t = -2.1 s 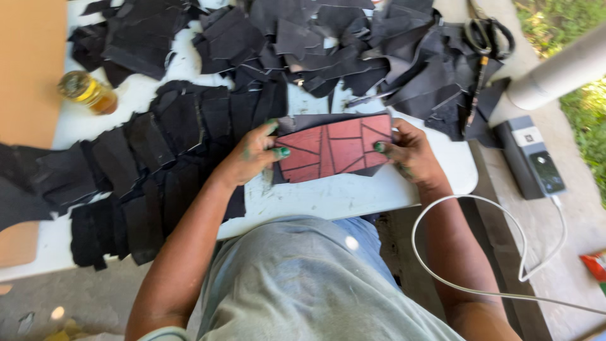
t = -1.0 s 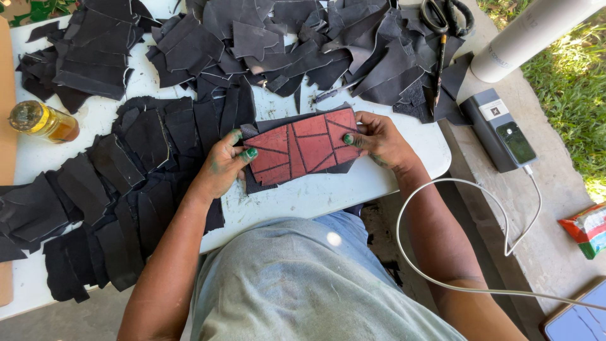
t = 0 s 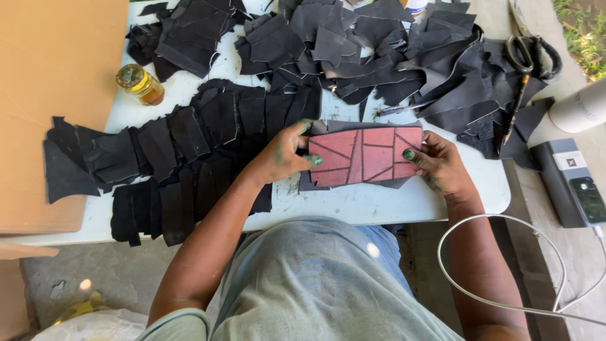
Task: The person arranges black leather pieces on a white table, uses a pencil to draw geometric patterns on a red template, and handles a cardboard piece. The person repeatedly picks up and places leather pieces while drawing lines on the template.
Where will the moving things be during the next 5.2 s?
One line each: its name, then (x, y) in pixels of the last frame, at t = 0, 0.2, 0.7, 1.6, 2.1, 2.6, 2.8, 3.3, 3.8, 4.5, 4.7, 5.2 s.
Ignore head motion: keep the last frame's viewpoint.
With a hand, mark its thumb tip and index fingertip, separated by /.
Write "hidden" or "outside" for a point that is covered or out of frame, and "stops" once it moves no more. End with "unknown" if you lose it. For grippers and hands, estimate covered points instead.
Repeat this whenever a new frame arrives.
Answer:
red template with black geometric lines: (365, 155) (367, 153) (367, 154) (445, 148) (456, 153) stops
black leather patchwork panel: (367, 156) (370, 155) (370, 156) (367, 156) (368, 116) (385, 106) (382, 110) (379, 117) (379, 122) (417, 108) (399, 107) (395, 114)
small pebbled black leather piece: (308, 156) (311, 151) (310, 150) (319, 145) (321, 125) (325, 110) (323, 107) (322, 108) (321, 110) (338, 132) (335, 125) (331, 117)
left hand: (318, 160)/(324, 128) (322, 154)/(327, 119) (321, 155)/(322, 118) (323, 164)/(320, 119) (333, 164)/(317, 98) (335, 143)/(334, 107) (336, 142)/(329, 103) (337, 141)/(326, 102) (336, 144)/(326, 107) (348, 132)/(346, 120) (343, 130)/(342, 112) (343, 126)/(342, 112)
right hand: (408, 151)/(408, 142) (411, 150)/(410, 141) (410, 151)/(410, 141) (453, 147)/(470, 132) (366, 154)/(367, 142) (373, 138)/(369, 131) (362, 142)/(361, 132) (355, 146)/(356, 132) (348, 148)/(351, 132) (378, 129)/(373, 116) (370, 129)/(371, 117) (359, 134)/(373, 115)

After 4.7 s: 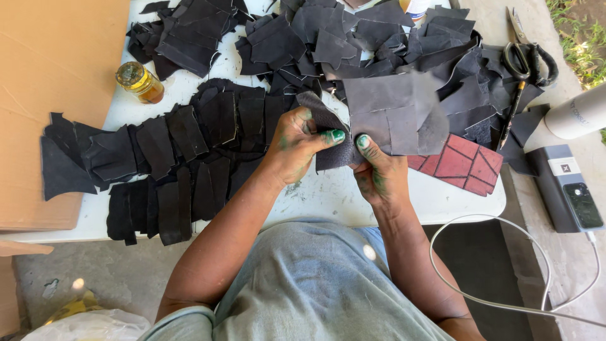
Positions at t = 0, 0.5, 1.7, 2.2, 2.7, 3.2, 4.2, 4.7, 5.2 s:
black leather patchwork panel: (394, 116) (390, 123) (364, 182) (363, 178) (361, 178) (361, 180) (360, 180) stops
small pebbled black leather piece: (330, 133) (327, 125) (311, 168) (313, 162) (314, 160) (314, 158) (319, 157) (311, 170) (312, 168)
left hand: (339, 138)/(337, 120) (338, 134)/(337, 120) (320, 163)/(324, 153) (323, 157)/(326, 145) (325, 156)/(326, 144) (326, 155)/(328, 141) (330, 156)/(331, 140) (330, 147)/(334, 138) (327, 151)/(332, 133)
right hand: (365, 138)/(366, 125) (354, 142)/(368, 123) (345, 173)/(349, 166) (346, 169)/(351, 164) (342, 167)/(351, 165) (343, 166)/(341, 157) (344, 166)/(343, 156) (345, 158)/(346, 153) (346, 158)/(347, 155)

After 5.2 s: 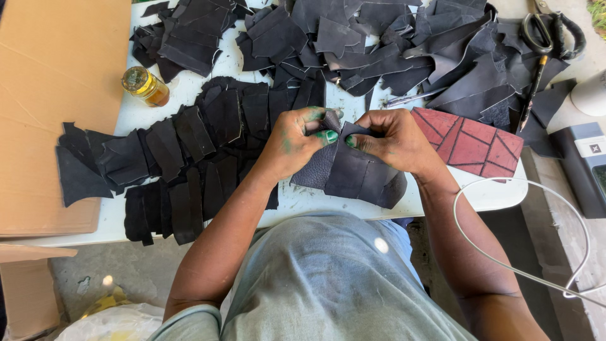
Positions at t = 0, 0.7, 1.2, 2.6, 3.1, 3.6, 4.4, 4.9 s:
red template with black geometric lines: (466, 143) (466, 143) (466, 143) (466, 143) (466, 143) (466, 143) (462, 173) (480, 133)
black leather patchwork panel: (365, 170) (367, 171) (370, 172) (376, 179) (367, 155) (370, 155) (360, 139) (353, 126)
small pebbled black leather piece: (318, 156) (319, 160) (323, 164) (334, 148) (316, 154) (327, 149) (307, 138) (299, 136)
left hand: (333, 137)/(337, 118) (332, 133)/(337, 122) (335, 136)/(340, 125) (339, 155)/(340, 146) (321, 169)/(318, 127) (333, 165)/(333, 145) (305, 127)/(314, 120) (295, 123)/(302, 113)
right hand: (353, 143)/(355, 141) (353, 138)/(350, 139) (352, 139)/(350, 141) (357, 158)/(364, 152) (381, 168)/(387, 115) (357, 171)/(360, 117) (456, 185)/(488, 144) (504, 123)/(513, 115)

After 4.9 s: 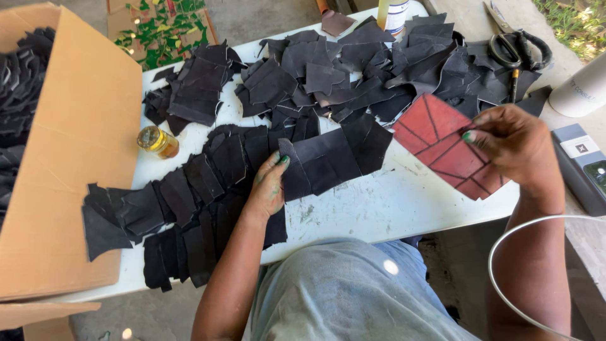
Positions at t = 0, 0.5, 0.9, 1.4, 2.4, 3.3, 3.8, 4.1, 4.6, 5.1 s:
red template with black geometric lines: (452, 147) (342, 172) (351, 168) (370, 157) (345, 146) (340, 156) (359, 147) (359, 148) (361, 145) (355, 146)
black leather patchwork panel: (341, 155) (338, 182) (345, 173) (363, 163) (347, 147) (342, 155) (361, 148) (362, 148) (364, 145) (357, 146)
small pebbled black leather piece: (293, 170) (288, 176) (291, 170) (294, 159) (288, 156) (285, 158) (305, 147) (305, 148) (303, 144) (296, 141)
black pencil with orange eraser: (514, 93) (514, 93) (507, 96) (427, 127) (438, 136) (421, 135) (432, 128) (428, 129) (432, 126) (437, 129)
left hand: (288, 159)/(293, 150) (295, 168)/(298, 157) (312, 172)/(304, 148) (307, 164)/(307, 129) (296, 152)/(299, 131) (298, 155)/(300, 136) (308, 154)/(310, 139) (313, 152)/(317, 135) (315, 154)/(314, 131) (304, 147)/(304, 127)
right hand: (474, 137)/(480, 128) (365, 141)/(364, 128) (516, 105)/(520, 87) (455, 161)/(413, 126) (401, 160)/(400, 124) (393, 151)/(396, 149) (409, 144)/(413, 141) (411, 143)/(411, 140) (415, 143)/(413, 139) (409, 151)/(417, 147)

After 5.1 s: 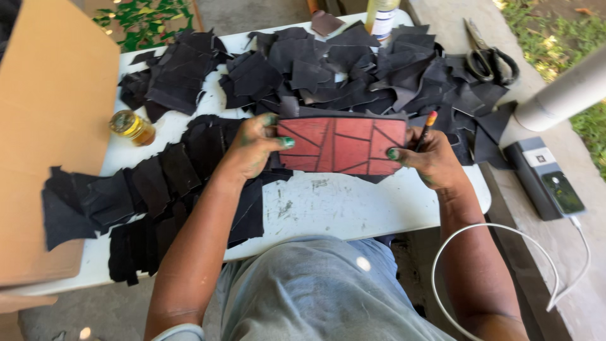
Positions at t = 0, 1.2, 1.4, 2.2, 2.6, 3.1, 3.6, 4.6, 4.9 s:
red template with black geometric lines: (342, 146) (358, 160) (360, 169) (349, 177) stops
black leather patchwork panel: (344, 146) (360, 160) (362, 170) (352, 179) stops
small pebbled black leather piece: (283, 135) (302, 153) (306, 163) (303, 171) (298, 184) stops
black pencil with orange eraser: (422, 135) (430, 149) (429, 150) (412, 151) (406, 152) (380, 123) (299, 157) (297, 145) (298, 160)
left hand: (290, 142)/(292, 122) (311, 161)/(315, 137) (316, 168)/(310, 143) (311, 183)/(296, 164) (310, 183)/(335, 157) (361, 219)/(353, 175) (366, 228)/(354, 183) (367, 223)/(353, 183) (365, 222)/(350, 194)
right hand: (393, 155)/(400, 152) (410, 162)/(410, 161) (407, 168)/(417, 171) (403, 175)/(401, 164) (400, 175)/(402, 154) (362, 133)/(351, 140) (298, 180)/(300, 172) (300, 161)/(308, 152) (299, 170)/(306, 164)

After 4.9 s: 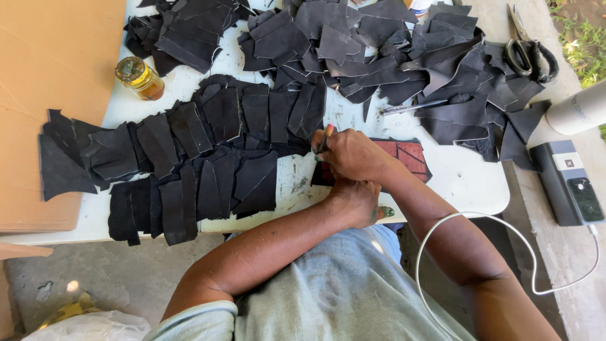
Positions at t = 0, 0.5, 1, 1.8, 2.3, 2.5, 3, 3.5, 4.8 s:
black pencil with orange eraser: (323, 144) (321, 139) (320, 128) (324, 123) (319, 131) (322, 122) (341, 114) (427, 118) (358, 115)
left hand: (383, 216)/(369, 185) (382, 217)/(372, 179) (384, 216)/(374, 171) (383, 205)/(374, 176) (377, 197)/(375, 175) (375, 195)/(377, 176) (373, 190)/(383, 167) (375, 191)/(385, 163) (376, 185)/(388, 168)
right hand: (322, 156)/(331, 149) (320, 166)/(325, 157) (320, 152)/(329, 145) (322, 147)/(331, 138) (321, 153)/(328, 145) (320, 154)/(326, 143) (336, 138)/(333, 130) (408, 140)/(406, 139) (345, 141)/(341, 139)

